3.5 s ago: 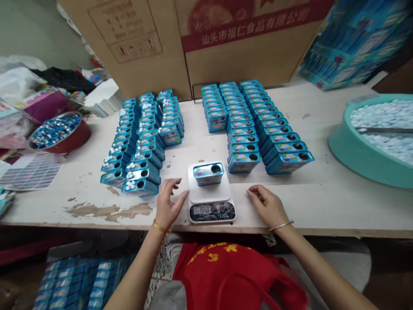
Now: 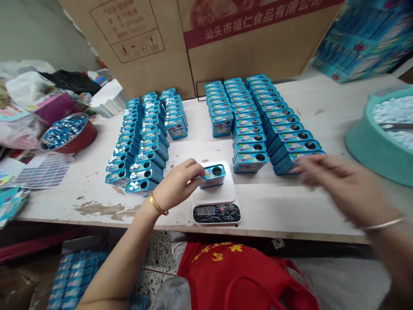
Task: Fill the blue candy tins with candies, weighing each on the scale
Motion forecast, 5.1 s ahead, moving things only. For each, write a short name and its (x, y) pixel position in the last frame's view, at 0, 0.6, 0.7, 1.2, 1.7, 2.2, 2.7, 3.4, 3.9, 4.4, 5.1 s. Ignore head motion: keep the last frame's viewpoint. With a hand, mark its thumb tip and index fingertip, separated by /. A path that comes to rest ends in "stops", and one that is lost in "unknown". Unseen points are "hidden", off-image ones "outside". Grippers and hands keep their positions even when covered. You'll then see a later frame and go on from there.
blue candy tin: (212, 175) (211, 176) (212, 176) (210, 175) (210, 175) (211, 178) (209, 178) (211, 176) (211, 176) (213, 175) (210, 166)
handful of white candies: hidden hidden hidden hidden (268, 202) (229, 191) (227, 189) (260, 199) (264, 203) (263, 203) hidden
left hand: (203, 178)/(204, 178) (203, 181)/(204, 179) (208, 183)/(210, 182) (186, 169)/(187, 164) (206, 182)/(200, 162) (207, 185)/(213, 176) (205, 185)/(211, 175) (202, 180)/(198, 158) (191, 169)/(192, 161) (212, 182)/(217, 168) (211, 170)/(210, 155)

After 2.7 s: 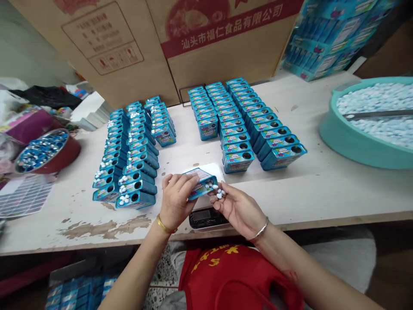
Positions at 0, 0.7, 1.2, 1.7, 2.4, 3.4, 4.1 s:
blue candy tin: (201, 184) (203, 181) (203, 181) (205, 180) (201, 172) (210, 135) (210, 135)
blue candy tin: (164, 134) (164, 134) (164, 134) (164, 134) (164, 134) (159, 132) (208, 183)
handful of white candies: (219, 193) (252, 198) (258, 201) (256, 202) hidden hidden hidden
left hand: (198, 192)/(203, 181) (194, 187)/(188, 165) (182, 178)/(182, 170) (204, 188)/(207, 174) (203, 176)/(200, 160) (165, 138)/(167, 135) (211, 184)/(209, 174)
right hand: (219, 181)/(215, 185) (251, 194)/(247, 189) (255, 195)/(253, 194) (255, 196)/(252, 195) (226, 170)/(218, 170) (239, 188)/(232, 190) (255, 195)/(253, 192)

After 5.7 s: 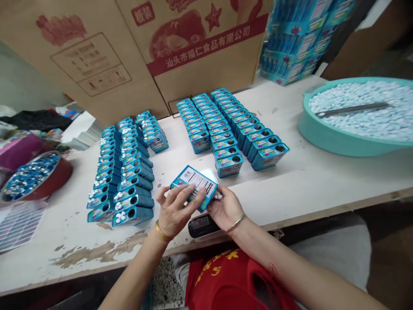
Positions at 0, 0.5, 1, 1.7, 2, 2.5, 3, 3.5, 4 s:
handful of white candies: (217, 195) (221, 193) (242, 207) (256, 226) (246, 217) (254, 219) (275, 263) (271, 261) (254, 224)
left hand: (192, 198)/(207, 193) (195, 195)/(196, 183) (199, 198)/(187, 180) (253, 230)/(252, 229) (222, 200)/(224, 198) (223, 203)/(225, 196) (272, 247)/(267, 240) (268, 247)/(265, 248) (204, 183)/(202, 173)
right hand: (213, 185)/(210, 183) (219, 180)/(218, 183) (240, 195)/(234, 195) (252, 213)/(245, 209) (246, 205)/(241, 203) (248, 209)/(242, 205) (266, 241)/(261, 251) (262, 236)/(265, 261) (249, 205)/(238, 215)

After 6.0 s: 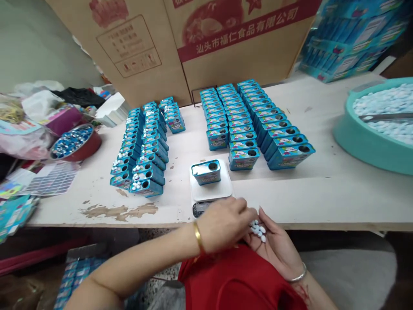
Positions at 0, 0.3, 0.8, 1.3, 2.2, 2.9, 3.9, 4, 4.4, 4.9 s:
blue candy tin: (207, 172) (207, 172) (207, 172) (207, 172) (211, 141) (217, 146) stops
blue candy tin: (176, 123) (176, 123) (176, 123) (176, 123) (176, 123) (172, 118) (177, 174) (171, 174) stops
handful of white candies: (258, 230) (259, 236) (254, 233) (242, 209) (254, 203) (237, 188) (231, 211) (228, 212) (232, 223) (225, 219)
left hand: (247, 220)/(247, 212) (254, 230)/(253, 227) (247, 225)/(247, 223) (213, 174)/(216, 171) (215, 147)/(215, 135) (175, 120)/(173, 115) (187, 175)/(185, 170) (201, 187)/(198, 181) (225, 221)/(226, 217) (218, 215)/(219, 213)
right hand: (252, 209)/(244, 207) (251, 214)/(247, 212) (245, 214)/(241, 211) (238, 196)/(232, 192) (250, 192)/(245, 188) (232, 179)/(231, 176) (226, 200)/(220, 195) (226, 200)/(218, 196) (225, 206)/(220, 203) (218, 204)/(214, 200)

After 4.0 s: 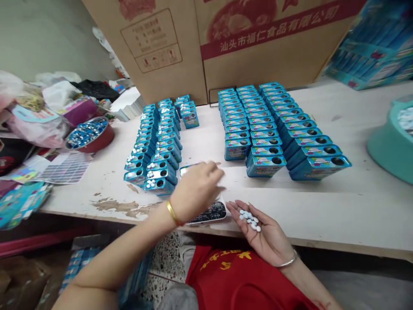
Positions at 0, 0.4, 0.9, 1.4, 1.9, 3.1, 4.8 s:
handful of white candies: (250, 220) (253, 232) (246, 227) (224, 197) (249, 223) (252, 235) (258, 217)
left hand: (225, 191)/(221, 184) (245, 229)/(246, 224) (238, 221)/(238, 219) (207, 177)/(209, 177) (241, 218)/(242, 215) (187, 180)/(184, 169) (193, 121)/(193, 122)
right hand: (247, 207)/(239, 202) (245, 213)/(240, 209) (238, 210)/(234, 205) (221, 186)/(213, 181) (240, 205)/(234, 200) (244, 219)/(234, 213) (255, 201)/(241, 203)

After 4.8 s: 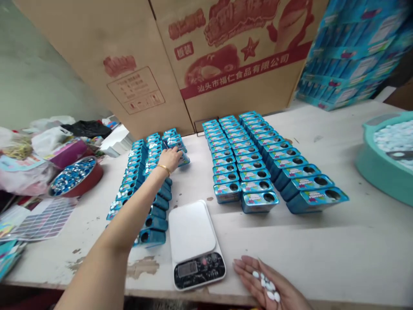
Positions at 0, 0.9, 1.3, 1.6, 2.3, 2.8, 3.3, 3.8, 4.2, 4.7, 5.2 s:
blue candy tin: (181, 159) (190, 230) (190, 230) (190, 230) (200, 235) (201, 237) (186, 228) (186, 231) (186, 231) (186, 231) (185, 227)
handful of white candies: (267, 285) outside outside (262, 309) (227, 261) (230, 255) (237, 270) (259, 307) (260, 307) (233, 275) (249, 273)
left hand: (182, 159)/(182, 160) outside/(269, 307) (260, 305)/(258, 298) (256, 304)/(256, 299) (195, 255)/(207, 249) (192, 251)/(201, 245) (190, 240)/(176, 218) (250, 301)/(250, 288) (247, 300)/(251, 296) (219, 273)/(223, 267) (191, 238)/(184, 218)
right hand: (259, 260)/(244, 260) (262, 280)/(243, 275) (256, 284)/(250, 282) (248, 277)/(244, 274) (227, 238)/(219, 237) (226, 238)/(221, 234) (233, 254)/(226, 249) (248, 279)/(237, 268) (248, 281)/(241, 272) (229, 254)/(220, 249) (244, 256)/(236, 251)

